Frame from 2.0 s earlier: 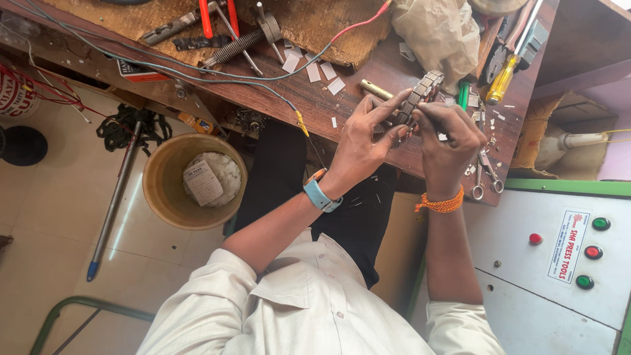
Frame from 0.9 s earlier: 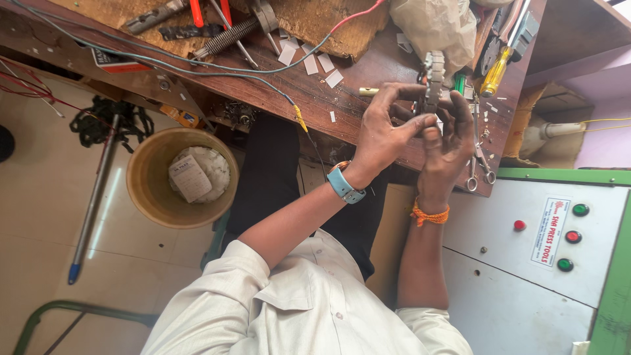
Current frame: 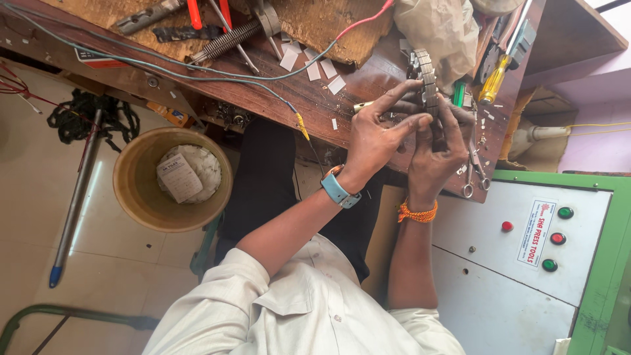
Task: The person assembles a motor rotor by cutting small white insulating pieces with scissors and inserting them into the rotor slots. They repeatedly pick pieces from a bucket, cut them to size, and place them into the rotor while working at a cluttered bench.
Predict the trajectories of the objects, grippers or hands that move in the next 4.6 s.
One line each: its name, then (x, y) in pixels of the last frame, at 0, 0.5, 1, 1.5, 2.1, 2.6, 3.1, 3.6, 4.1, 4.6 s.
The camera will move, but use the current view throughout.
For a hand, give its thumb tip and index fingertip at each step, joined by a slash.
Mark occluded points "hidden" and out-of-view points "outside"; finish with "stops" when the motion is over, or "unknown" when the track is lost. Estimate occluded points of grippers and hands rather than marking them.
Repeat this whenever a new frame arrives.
metal slotted rotor with shaft: (426, 87) (418, 90) (411, 89) (403, 95) (398, 92) stops
left hand: (427, 123)/(418, 81) (428, 126)/(415, 89) (409, 115)/(405, 79) (400, 99)/(397, 74) outside outside (361, 162)/(364, 141) (367, 133)/(371, 87) (322, 93)/(317, 77) (327, 155)/(335, 122)
right hand: (421, 116)/(442, 94) (416, 124)/(435, 97) (405, 134)/(471, 102) (435, 158)/(441, 144) outside unknown

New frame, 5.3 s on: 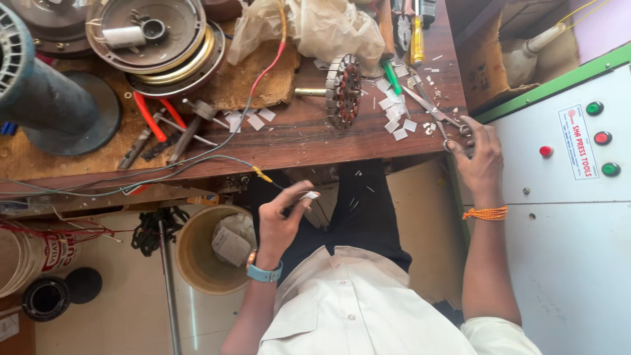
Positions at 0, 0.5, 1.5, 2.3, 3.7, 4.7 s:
steel scissors: (438, 114) (451, 169) (378, 208) (373, 206) (444, 101) (444, 101)
small white insulating square: (311, 195) (334, 176) (364, 181) (363, 181) (351, 203) (356, 198)
left hand: (310, 199)/(308, 183) (330, 179)/(331, 160) (360, 179)/(361, 173) (361, 178)/(362, 179) (344, 203)/(342, 202) (356, 198)/(350, 202)
right hand: (448, 143)/(465, 114) (440, 177)/(454, 149) (378, 255)/(354, 228) (372, 250)/(365, 233) (367, 197)/(361, 182) (356, 203)/(360, 196)

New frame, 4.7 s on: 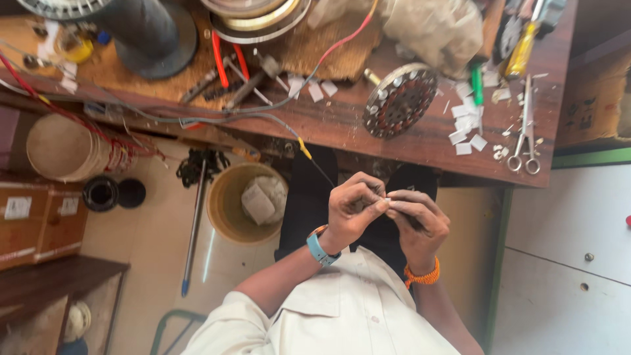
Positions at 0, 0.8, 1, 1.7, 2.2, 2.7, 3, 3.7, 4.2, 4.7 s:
metal slotted rotor with shaft: (399, 101) (413, 94) (415, 94) (400, 98) (397, 93) (399, 86) (393, 77) (368, 77) (399, 65) (439, 110)
small white insulating square: (387, 201) (459, 176) (480, 146) hidden hidden (412, 88) hidden hidden hidden hidden
left hand: (387, 202)/(380, 204) (392, 116)/(382, 92) (399, 108)/(391, 87) (403, 107)/(397, 70) (405, 106)/(399, 68) (409, 113)/(394, 77) (408, 117)/(394, 80) (415, 119)/(399, 85) (416, 111)/(395, 76) (397, 121)/(376, 87)
right hand: (385, 207)/(393, 201) (461, 180)/(465, 182) (470, 158)/(474, 162) (413, 86)/(413, 84) (407, 90)/(412, 84) (415, 91)/(422, 81) (412, 97)/(418, 86) (415, 97)/(419, 89) (514, 154)/(514, 145) (484, 116)/(501, 89)

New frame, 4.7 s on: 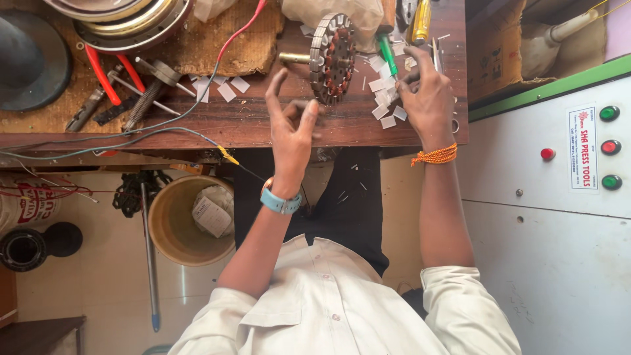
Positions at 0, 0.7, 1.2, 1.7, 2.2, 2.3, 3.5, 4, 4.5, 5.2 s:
bunch of white insulating pieces: (385, 101) (385, 101) (385, 101) (364, 85) (380, 97) (381, 96) (384, 95) (355, 129) (339, 169) (228, 220)
left hand: (315, 105)/(286, 73) (356, 200)/(359, 195) (346, 173)/(354, 173) (325, 168)/(333, 170) (350, 152)/(362, 162) (356, 149)/(370, 161) (352, 123)/(369, 120) (338, 137)/(356, 127) (327, 145)/(346, 147) (209, 193)/(227, 206)
right hand: (401, 82)/(410, 53) (422, 48)/(413, 37) (430, 95)/(415, 76) (352, 85)/(363, 66) (380, 81)/(383, 69) (387, 76)/(388, 66) (373, 85)/(386, 75) (350, 125)/(353, 118) (343, 172)/(343, 163) (417, 174)/(413, 174)

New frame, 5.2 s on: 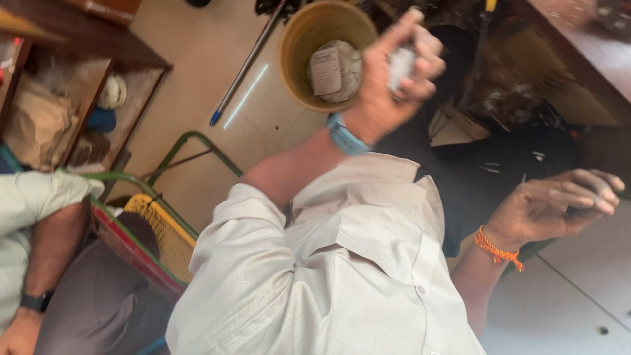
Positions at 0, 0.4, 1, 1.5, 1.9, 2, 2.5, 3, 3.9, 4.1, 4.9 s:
yellow plastic bucket: (328, 56) (328, 56) (332, 60) (286, 77) (230, 82) (190, 101) (189, 102) (248, 46) outside stops
green plastic bucket: hidden hidden hidden hidden (296, 92) (296, 92) (296, 92) (296, 92) (296, 92) (292, 103) (157, 75)
left hand: (407, 22)/(410, 54) (326, 36)/(320, 33) (308, 81)/(305, 79) (263, 117)/(265, 114) (210, 129)/(212, 125) (183, 140)/(186, 130) (164, 96)/(174, 96) (239, 34)/(247, 37) (285, 56)/(273, 55) (272, 105)/(255, 99) (142, 128)/(146, 129)
right hand: (601, 205)/(600, 201) (536, 168)/(545, 165) (505, 141)/(503, 146) (495, 130)/(492, 136) (502, 120)/(483, 120) (512, 114)/(492, 122) (562, 145)/(541, 148) (479, 119)/(472, 126) (515, 106)/(506, 107) (541, 87)/(533, 90) (527, 112)/(516, 116)

